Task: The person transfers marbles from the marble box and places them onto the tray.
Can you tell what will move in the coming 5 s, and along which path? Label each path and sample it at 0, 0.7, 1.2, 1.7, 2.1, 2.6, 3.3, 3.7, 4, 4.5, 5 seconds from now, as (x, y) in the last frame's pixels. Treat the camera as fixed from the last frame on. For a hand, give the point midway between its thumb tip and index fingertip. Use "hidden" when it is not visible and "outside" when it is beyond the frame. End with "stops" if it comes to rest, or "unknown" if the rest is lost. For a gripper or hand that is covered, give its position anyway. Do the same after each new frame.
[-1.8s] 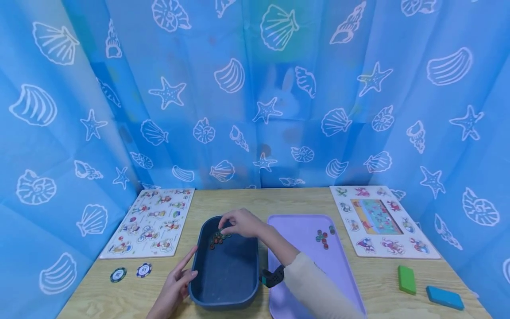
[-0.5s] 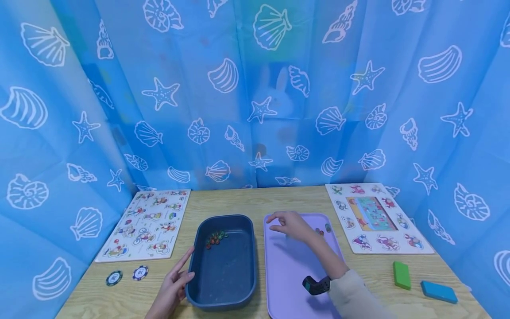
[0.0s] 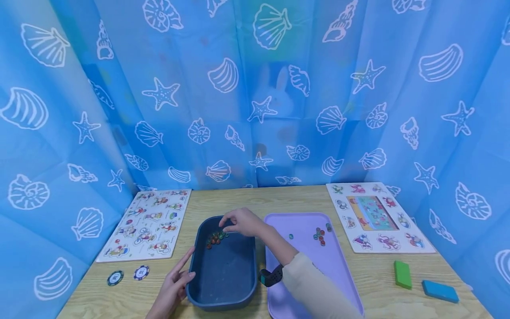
red glass marble: hidden (216, 238) (217, 235) (254, 218) (292, 232) (293, 234) stops
green glass marble: hidden hidden hidden hidden hidden hidden hidden hidden hidden (219, 239) (237, 220)
right hand: (227, 225) (222, 238) (224, 233) (257, 217) (293, 227) (290, 226) (232, 220) (222, 226) (224, 231) (226, 236) (243, 219)

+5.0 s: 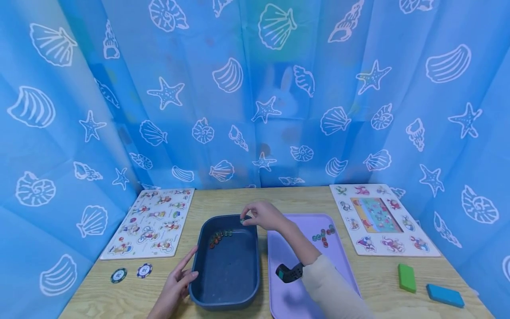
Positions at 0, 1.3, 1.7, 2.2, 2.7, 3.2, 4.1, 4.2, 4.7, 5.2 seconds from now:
green glass marble: (242, 221) hidden (322, 231) stops
red glass marble: hidden hidden hidden hidden (223, 240) (249, 222) (277, 233) (280, 234) (296, 241) (296, 241)
right hand: (246, 219) (255, 220) (227, 222) (224, 232) (227, 237) (251, 221) (283, 228) (276, 225) (233, 223) (224, 227)

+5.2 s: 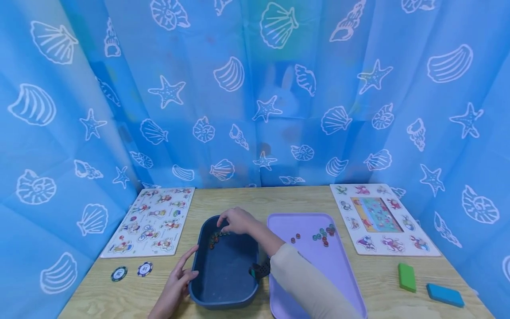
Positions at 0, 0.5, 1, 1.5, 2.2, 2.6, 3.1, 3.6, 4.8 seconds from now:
red glass marble: hidden (219, 234) (219, 235) (261, 222) (289, 237) (292, 236) (295, 235) (295, 235) hidden
red glass marble: hidden hidden hidden hidden hidden hidden hidden (215, 237) (269, 222)
right hand: (225, 226) (226, 232) (225, 232) (264, 219) (291, 234) (265, 224) (225, 224) (222, 233) (271, 220)

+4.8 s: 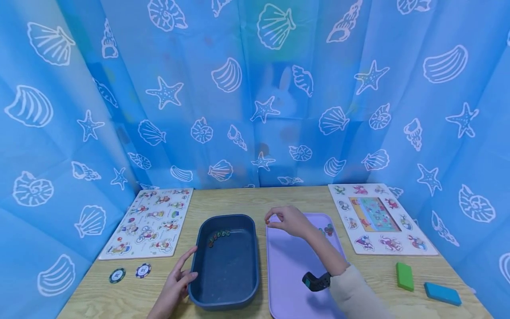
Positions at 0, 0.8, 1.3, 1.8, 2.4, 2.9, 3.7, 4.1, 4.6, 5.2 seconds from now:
red glass marble: (267, 222) (311, 244) (341, 258) stops
red glass marble: hidden hidden hidden hidden (214, 236) (217, 238) (277, 231) (290, 240) (296, 241) (303, 242)
right hand: (270, 220) (292, 231) (251, 220) (219, 223) (219, 233) (223, 234) (279, 227) (292, 236) (261, 221) (220, 222)

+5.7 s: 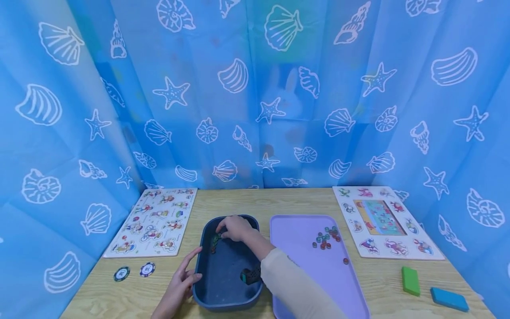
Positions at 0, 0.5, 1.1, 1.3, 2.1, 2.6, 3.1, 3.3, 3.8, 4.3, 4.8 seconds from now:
green glass marble: (219, 235) (222, 233) (269, 215) (289, 226) (304, 235) (315, 242) (315, 242) (315, 242) hidden hidden hidden
green glass marble: hidden hidden hidden hidden hidden hidden hidden hidden (218, 239) (221, 235) (258, 224)
right hand: (224, 231) (228, 230) (270, 213) (289, 222) (290, 229) (244, 220) (223, 225) (222, 231) (223, 237) (226, 232) (260, 222)

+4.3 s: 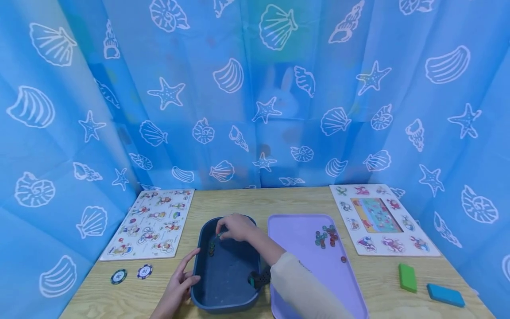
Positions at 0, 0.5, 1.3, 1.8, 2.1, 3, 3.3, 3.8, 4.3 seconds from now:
green glass marble: (218, 236) (255, 224) hidden hidden (303, 242) hidden hidden hidden hidden
green glass marble: hidden hidden hidden hidden hidden (217, 244) (219, 234) (281, 232) (301, 249)
right hand: (224, 232) (257, 222) (295, 234) (250, 219) (225, 224) (223, 241) (226, 230) (283, 229) (303, 246)

